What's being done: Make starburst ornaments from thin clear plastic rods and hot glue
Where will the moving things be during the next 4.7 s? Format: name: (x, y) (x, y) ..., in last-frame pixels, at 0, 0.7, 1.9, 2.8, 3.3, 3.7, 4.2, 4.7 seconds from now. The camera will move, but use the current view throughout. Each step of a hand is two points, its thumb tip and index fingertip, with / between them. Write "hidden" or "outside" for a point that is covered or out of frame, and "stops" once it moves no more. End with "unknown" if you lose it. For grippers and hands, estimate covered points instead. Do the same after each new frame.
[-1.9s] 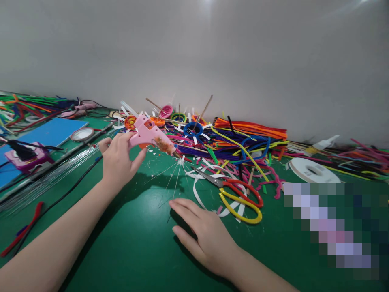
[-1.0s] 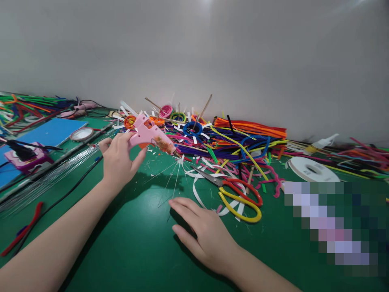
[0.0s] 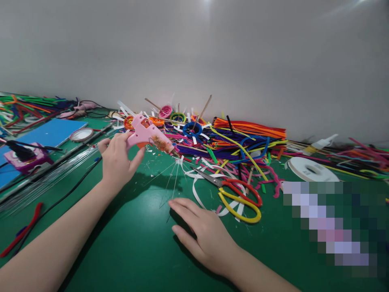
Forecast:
right hand: (176, 227)/(168, 203) (175, 228)/(167, 204) (176, 226)/(164, 212) (176, 225)/(165, 211) (177, 224)/(167, 211) (192, 211)/(179, 206) (207, 177)/(198, 172) (195, 174)/(193, 168)

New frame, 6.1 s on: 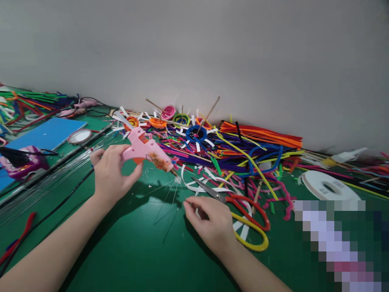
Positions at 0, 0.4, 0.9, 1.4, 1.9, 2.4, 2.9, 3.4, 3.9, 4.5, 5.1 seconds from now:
right hand: (187, 202)/(186, 204) (188, 201)/(186, 208) (189, 202)/(185, 208) (188, 202)/(185, 209) (187, 201)/(185, 208) (188, 201)/(184, 208) (188, 202)/(184, 208) (188, 202)/(185, 208) (186, 202)/(184, 208) (189, 204)/(191, 197) (166, 226)/(164, 233)

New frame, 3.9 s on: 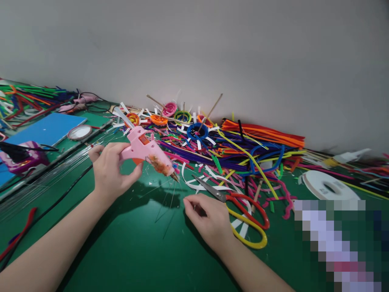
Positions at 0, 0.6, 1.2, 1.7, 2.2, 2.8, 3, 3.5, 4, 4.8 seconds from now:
pink hot glue gun: (146, 148) (142, 146) (142, 145) (143, 145) (142, 144) (141, 145) (141, 146) (141, 148) (138, 146) (142, 148)
left hand: (140, 159)/(133, 147) (136, 158)/(128, 145) (136, 158)/(128, 145) (137, 158)/(129, 144) (137, 158)/(129, 145) (137, 158)/(129, 144) (137, 158)/(129, 145) (136, 158)/(128, 146) (134, 157)/(124, 145) (138, 159)/(129, 146)
right hand: (187, 200)/(185, 206) (189, 203)/(192, 195) (166, 223)/(165, 230) (169, 221)/(165, 236) (168, 225)/(171, 243) (168, 226)/(170, 244) (168, 226)/(169, 242) (168, 228)/(169, 242) stops

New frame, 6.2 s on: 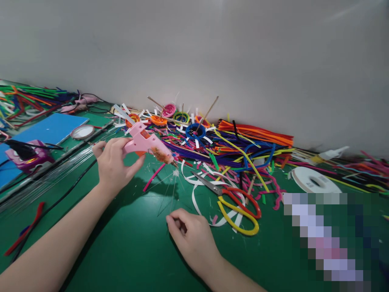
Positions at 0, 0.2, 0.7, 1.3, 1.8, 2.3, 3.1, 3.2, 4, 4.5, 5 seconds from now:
pink hot glue gun: (146, 142) (146, 141) (145, 139) (137, 135) (114, 125) (145, 142) (150, 145) stops
left hand: (143, 154)/(133, 141) (143, 153)/(132, 140) (141, 152)/(132, 138) (136, 150)/(124, 137) (120, 142)/(112, 136) (141, 155)/(135, 143) (143, 155)/(140, 146) (144, 155)/(141, 146) (144, 156)/(141, 146) (145, 155)/(141, 147) (144, 153)/(139, 144)
right hand: (170, 216)/(168, 229) (169, 217)/(169, 228) (170, 216)/(168, 227) (169, 218)/(168, 225) (174, 216)/(179, 227) (178, 222)/(181, 238) (179, 220)/(176, 237) (180, 220)/(177, 237) (182, 217)/(176, 234) stops

